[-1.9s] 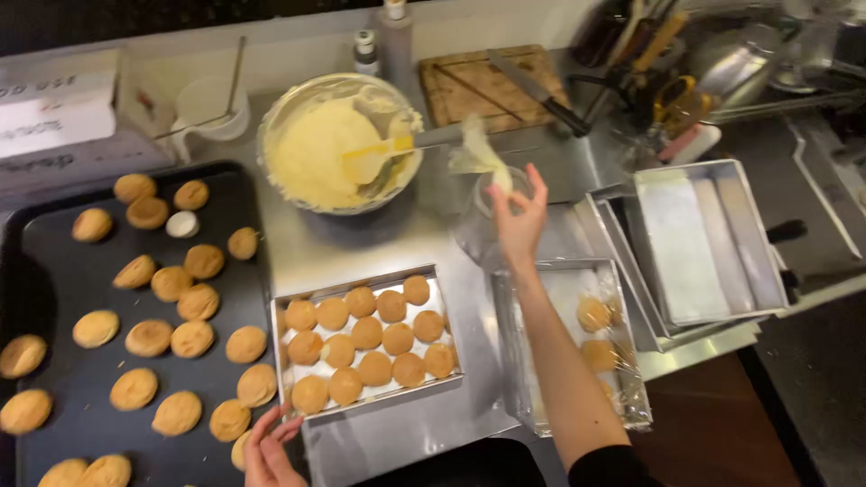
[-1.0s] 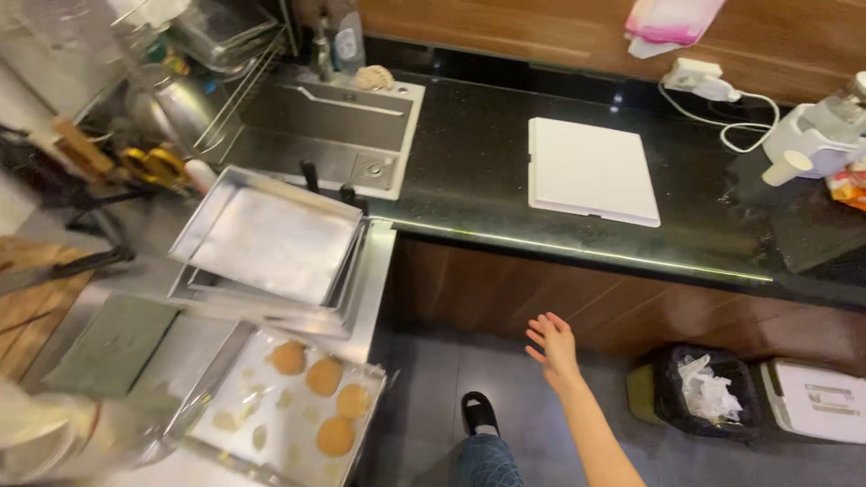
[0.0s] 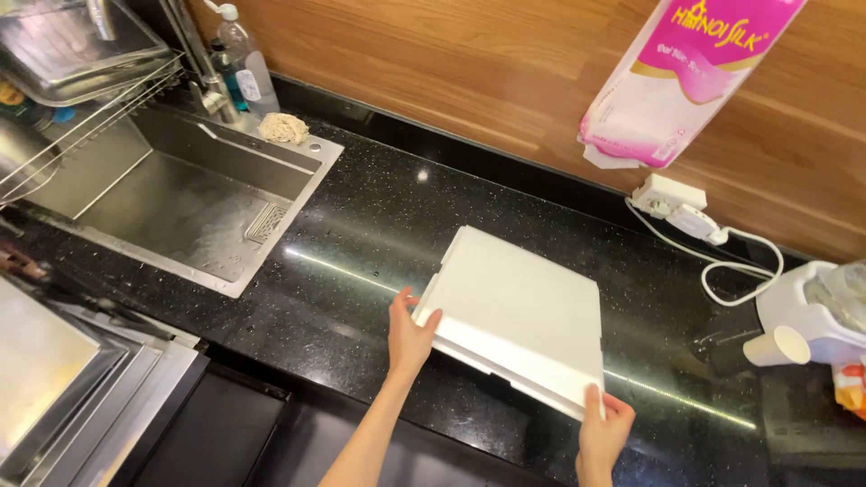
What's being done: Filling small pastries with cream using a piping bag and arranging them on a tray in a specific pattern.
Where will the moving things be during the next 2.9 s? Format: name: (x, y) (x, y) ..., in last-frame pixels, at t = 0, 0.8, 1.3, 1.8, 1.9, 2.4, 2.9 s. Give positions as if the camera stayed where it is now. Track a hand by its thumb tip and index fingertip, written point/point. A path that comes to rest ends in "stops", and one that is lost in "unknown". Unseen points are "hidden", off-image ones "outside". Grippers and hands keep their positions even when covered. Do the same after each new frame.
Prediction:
left hand: (437, 312)/(408, 288) outside unknown
right hand: (594, 388)/(604, 397) outside/(102, 456) unknown

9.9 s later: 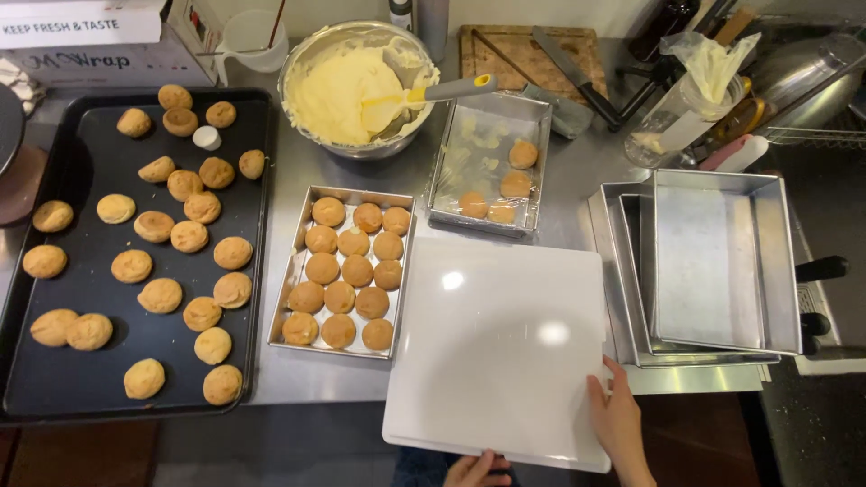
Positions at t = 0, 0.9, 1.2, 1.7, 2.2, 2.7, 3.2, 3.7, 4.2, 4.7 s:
round golden pastry: (388, 246) (388, 246) (388, 247) (375, 226) (438, 272) (442, 265) (446, 259) (446, 259) (439, 260) (431, 261)
round browned pastry: (368, 218) (368, 218) (368, 218) (368, 218) (368, 218) (368, 218) (368, 218) (352, 225) (353, 226) (472, 247)
left hand: (488, 453)/(500, 455) (383, 246)/(367, 244) (402, 252)/(375, 227) (384, 230)/(360, 219) (453, 270)/(430, 262) (449, 262)/(437, 239) (281, 320)/(277, 315) (243, 336)/(244, 322) (207, 356)/(205, 336) (415, 280)/(410, 256)
right hand: (593, 379)/(604, 360) (490, 383)/(494, 336) (495, 363)/(506, 333) (540, 359)/(552, 341) (515, 325)/(516, 310) (467, 283)/(468, 272) (380, 228)/(383, 211) (367, 213)/(346, 201) (361, 219)/(348, 216) (460, 266)/(475, 228)

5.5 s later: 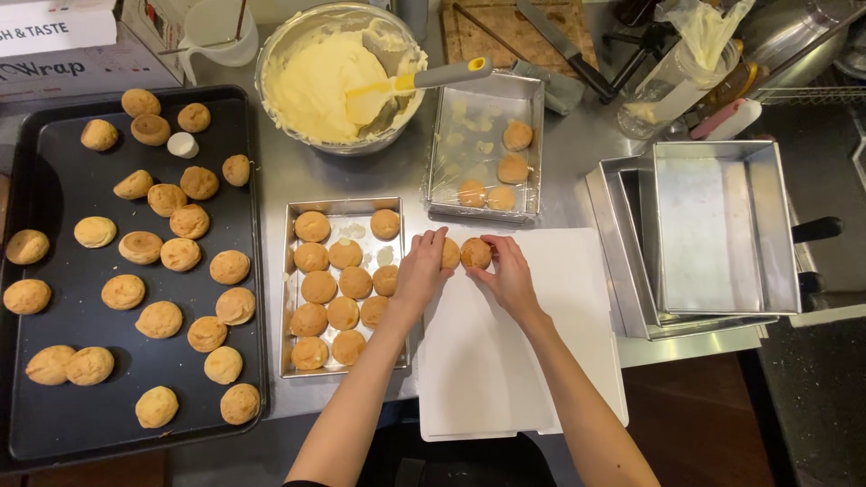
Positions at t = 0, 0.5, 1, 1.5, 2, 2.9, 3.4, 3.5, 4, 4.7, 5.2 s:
clear plastic wrap: (484, 146) (484, 146) (485, 153) (486, 146) (489, 113) (498, 115) stops
round golden pastry: (471, 193) (471, 193) (471, 193) (471, 193) (471, 193) (465, 170) (443, 284) stops
round golden pastry: (511, 168) (511, 168) (511, 168) (511, 168) (511, 168) (502, 177) (492, 280) (484, 282) (477, 278) stops
left hand: (447, 274)/(446, 231) (448, 277)/(447, 231) (418, 211)/(415, 179) (421, 190)/(412, 164) (431, 126)/(419, 121) (481, 183)/(456, 156) (460, 287)/(429, 277) (461, 285)/(430, 276) (444, 299)/(429, 256) (441, 307)/(430, 239) (439, 303)/(440, 233)
right hand: (468, 274)/(481, 239) (469, 275)/(478, 236) (544, 223)/(557, 203) (556, 180)/(559, 173) (544, 94)/(559, 80) (504, 165)/(496, 159) (477, 288)/(502, 274) (467, 288)/(496, 277) (484, 298)/(484, 262) (476, 299)/(494, 270) (481, 243)/(479, 233)

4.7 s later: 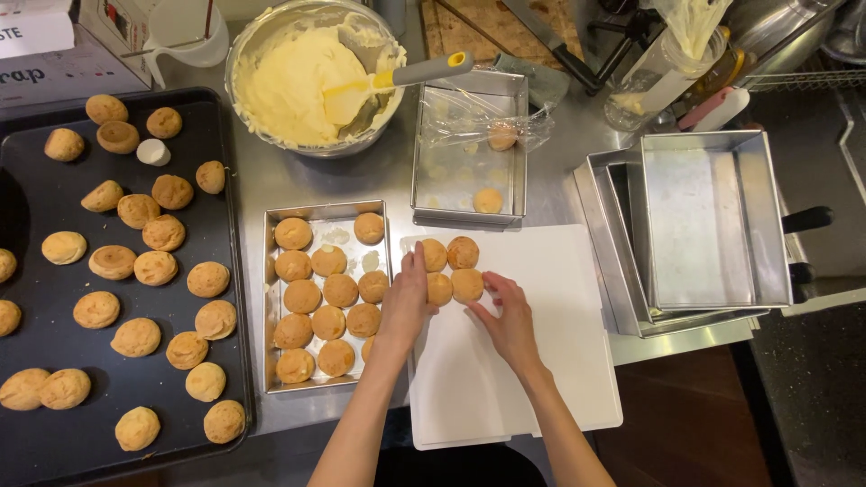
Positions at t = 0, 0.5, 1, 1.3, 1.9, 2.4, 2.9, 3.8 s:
round golden pastry: (502, 135) (502, 135) (501, 138) (501, 138) (441, 323) (437, 325) (438, 323) hidden
left hand: (431, 315)/(418, 246) (428, 312)/(427, 239) (426, 303)/(403, 261) (405, 320)/(386, 283) (423, 335)/(426, 320) (443, 350)/(417, 307) (446, 345)/(414, 297) (362, 399)/(328, 367)
right hand: (466, 306)/(484, 275) (470, 249)/(468, 237) (499, 139)/(496, 135) (496, 138)/(496, 127) (432, 339)/(446, 311) (473, 328)/(469, 311) (462, 331)/(457, 311) (379, 319)/(375, 298)

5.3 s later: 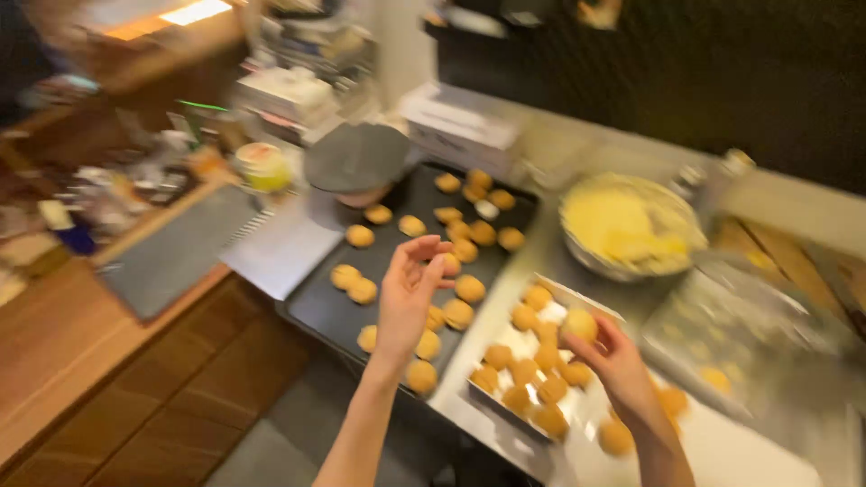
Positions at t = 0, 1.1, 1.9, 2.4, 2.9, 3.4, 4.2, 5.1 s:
round golden pastry: (616, 436) (616, 436) (616, 436) (616, 436) (616, 436) (616, 436) (636, 437) (639, 434)
round golden pastry: (579, 327) (666, 455) (658, 425) (581, 332) (555, 354) stops
round golden pastry: (524, 371) (524, 371) (524, 371) (536, 367) (490, 339) (679, 461) (674, 455) (676, 451)
left hand: (441, 263)/(438, 245) (632, 445)/(652, 390) (549, 369)/(546, 344) (539, 380)/(538, 341) (501, 323)/(503, 325) (674, 460)/(667, 429) (641, 466)/(635, 400) (610, 444)/(648, 388)
right hand: (569, 338)/(574, 318) (662, 470)/(696, 461) (644, 415)/(684, 403) (566, 326)/(594, 313) (547, 340)/(558, 329) (656, 470)/(693, 451) (659, 468)/(691, 455) (723, 439)/(715, 423)

